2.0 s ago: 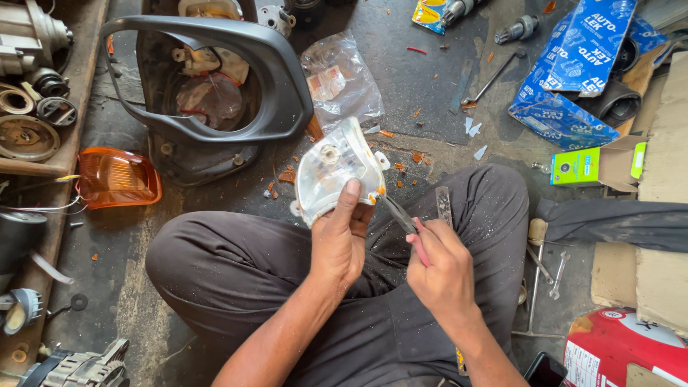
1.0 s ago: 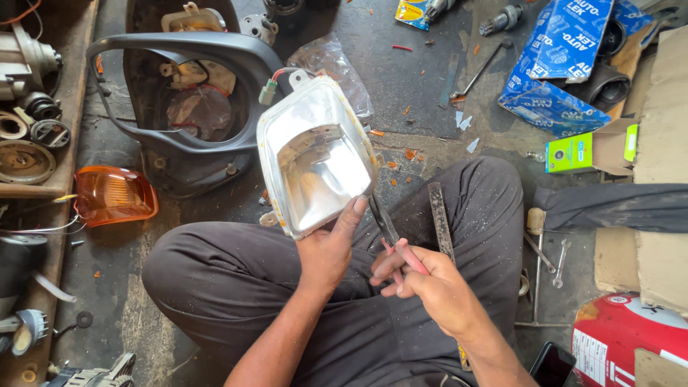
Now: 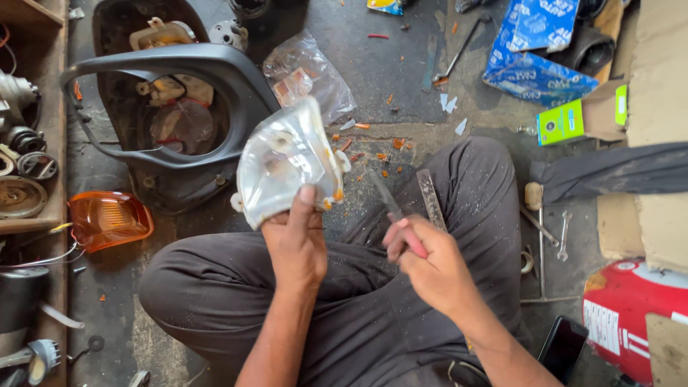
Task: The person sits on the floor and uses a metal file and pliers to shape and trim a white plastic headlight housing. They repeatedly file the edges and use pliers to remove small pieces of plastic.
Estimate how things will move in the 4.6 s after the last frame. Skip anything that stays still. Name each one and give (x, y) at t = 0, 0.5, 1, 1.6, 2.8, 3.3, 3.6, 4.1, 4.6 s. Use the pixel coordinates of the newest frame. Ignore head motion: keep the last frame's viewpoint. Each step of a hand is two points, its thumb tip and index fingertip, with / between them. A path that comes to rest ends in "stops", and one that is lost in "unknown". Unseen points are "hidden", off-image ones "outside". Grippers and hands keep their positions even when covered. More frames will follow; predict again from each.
white plastic headlight housing: (288, 163) (366, 184) (385, 220) (378, 205) (370, 200) (370, 203) (348, 187) (355, 186) (356, 194)
red-handled pliers: (401, 223) (383, 252) (395, 259) stops
flat metal file blade with yellow end: (434, 213) (434, 213) (449, 261) (410, 252) (414, 198) (398, 185) (363, 265) (386, 244) (382, 189)
left hand: (305, 195)/(287, 169) (347, 191)/(350, 189) (360, 185)/(368, 208) (360, 183)/(365, 199) (343, 186)/(344, 210) (348, 185)/(345, 210) (324, 170)/(326, 197) (331, 173)/(331, 200) (329, 180)/(328, 204)
right hand: (406, 247)/(394, 246) (402, 276)/(399, 245) (449, 240)/(462, 210) (393, 245)/(402, 203) (415, 169)/(424, 126) (395, 141)/(405, 104) (378, 233)/(383, 185) (386, 209)/(391, 158) (379, 150)/(387, 111)

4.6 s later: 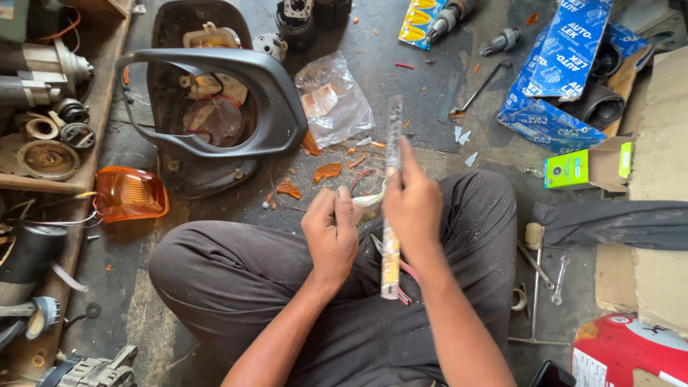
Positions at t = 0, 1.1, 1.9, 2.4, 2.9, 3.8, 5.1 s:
white plastic headlight housing: (367, 205) (369, 209) (368, 202) (376, 209) (384, 218) (373, 218) (387, 228)
flat metal file blade with yellow end: (392, 198) (404, 206) (420, 225) (444, 207) (450, 184) (388, 244) (420, 204)
left hand: (344, 189)/(339, 211) (371, 208)/(358, 227) (348, 187)/(343, 209) (359, 196)/(352, 218) (364, 203)/(357, 225) (359, 198)/(356, 223) (374, 218)/(373, 232)
right hand: (394, 168)/(405, 135) (406, 171)/(417, 142) (422, 206)/(435, 164) (446, 179)/(460, 144) (452, 157)/(467, 124) (385, 231)/(396, 189) (423, 172)/(439, 137)

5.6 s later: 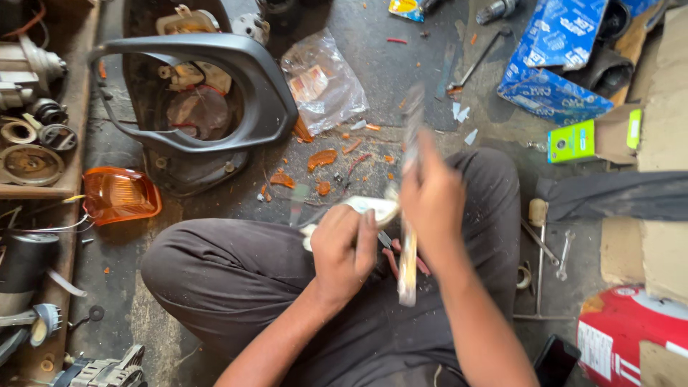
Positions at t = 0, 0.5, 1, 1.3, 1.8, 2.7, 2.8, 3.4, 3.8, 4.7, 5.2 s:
white plastic headlight housing: (371, 207) (365, 199) (369, 199) (371, 197) (374, 201) (379, 208) (389, 222) (394, 230) (388, 228) stops
flat metal file blade with yellow end: (411, 196) (401, 205) (394, 229) (438, 208) (448, 190) (410, 203) (439, 176) (448, 253) (427, 266) (430, 267) (435, 278)
left hand: (373, 212)/(367, 231) (369, 206)/(364, 222) (356, 195)/(358, 213) (354, 190)/(353, 210) (356, 195)/(352, 215) (374, 202)/(365, 220) (370, 199)/(362, 223) (388, 193)/(375, 211) (381, 198)/(372, 189) (386, 191)/(373, 189) (386, 191)/(371, 190)
right hand: (407, 163)/(418, 129) (395, 175)/(407, 137) (388, 201)/(400, 159) (444, 185)/(455, 140) (451, 159)/(464, 122) (401, 172)/(412, 136) (436, 148)/(449, 117) (443, 228)/(453, 196) (422, 243)/(431, 211) (424, 243)/(424, 213) (432, 251)/(430, 224)

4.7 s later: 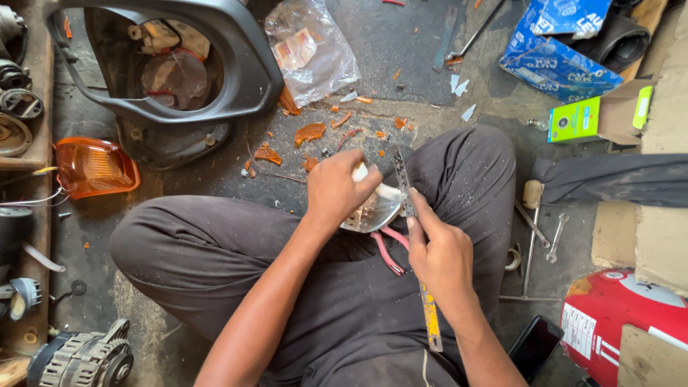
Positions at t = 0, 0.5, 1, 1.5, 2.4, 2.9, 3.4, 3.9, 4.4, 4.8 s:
white plastic headlight housing: (375, 207) (377, 207) (380, 212) (378, 215) (381, 218) (376, 214) (375, 208) (380, 216) (387, 222) (383, 218)
flat metal file blade with yellow end: (417, 247) (422, 258) (431, 246) (417, 239) (440, 194) (410, 248) (406, 236) (473, 197) (418, 214) (418, 225)
left hand: (376, 168)/(362, 165) (376, 167)/(360, 166) (377, 172)/(364, 171) (379, 176)/(368, 173) (377, 187)/(366, 182) (373, 179)/(363, 177) (368, 172)/(355, 174) (378, 177)/(364, 179) (387, 180)/(375, 179) (382, 175)/(373, 177)
right hand: (413, 223)/(414, 191) (420, 231)/(420, 203) (429, 216)/(435, 188) (417, 211)/(424, 181) (438, 173)/(449, 144) (404, 218)/(407, 191) (405, 207)/(406, 181) (473, 172)/(484, 136) (416, 204)/(419, 174) (414, 215)/(417, 186)

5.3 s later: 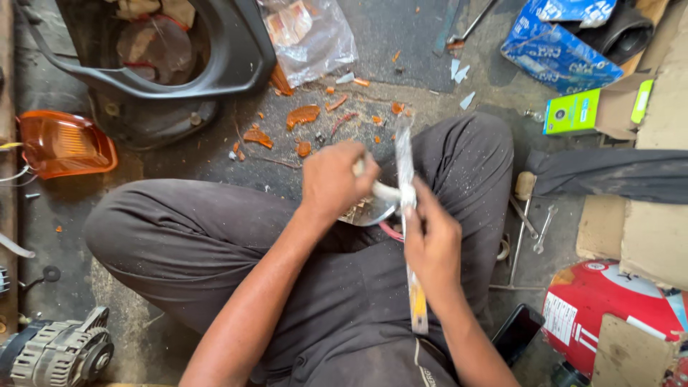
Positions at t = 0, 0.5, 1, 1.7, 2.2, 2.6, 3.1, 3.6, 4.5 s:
white plastic headlight housing: (375, 201) (366, 194) (378, 208) (371, 192) (376, 200) (373, 197) (379, 202) (373, 201) (360, 176)
flat metal file blade with yellow end: (411, 224) (400, 230) (409, 224) (395, 233) (404, 212) (397, 227) (410, 233) (393, 231) (380, 219)
left hand: (375, 158)/(365, 161) (363, 151)/(352, 154) (375, 168)/(363, 170) (360, 152)/(349, 159) (369, 160)/(355, 167) (371, 159)/(360, 163) (369, 160)/(357, 167) (371, 152)/(357, 166) (344, 148)/(345, 165)
right hand: (410, 210)/(416, 182) (404, 211)/(411, 184) (406, 204)/(409, 179) (398, 198)/(405, 175) (401, 202)/(406, 181) (403, 204)/(409, 182) (415, 203)/(425, 180) (391, 210)/(399, 187) (379, 223)/(392, 186)

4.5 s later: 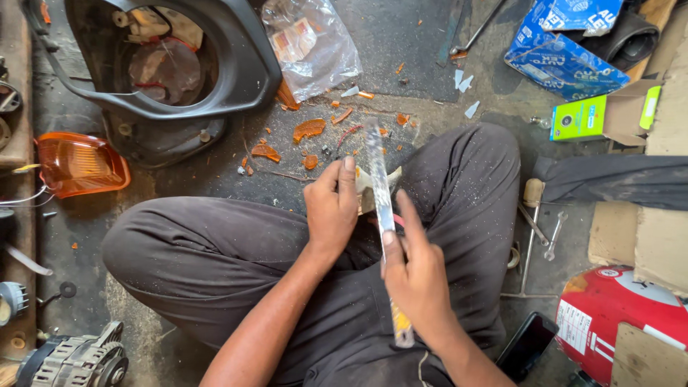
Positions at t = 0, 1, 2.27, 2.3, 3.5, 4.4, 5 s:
white plastic headlight housing: (368, 189) (340, 169) (341, 154) (337, 158) (367, 174) (355, 166) (349, 178)
flat metal file blade with yellow end: (388, 231) (403, 182) (413, 213) (403, 220) (453, 172) (435, 191) (414, 194)
left hand: (351, 162)/(352, 178) (388, 188)/(377, 187) (369, 165)/(365, 172) (370, 165)/(366, 171) (386, 185)/(382, 191) (377, 178)/(374, 186) (393, 193)/(382, 207)
right hand: (388, 235)/(399, 198) (401, 171)/(409, 133) (414, 210)/(424, 164) (404, 221)/(414, 175) (455, 165)/(468, 127) (434, 187)/(445, 147) (414, 194)/(426, 155)

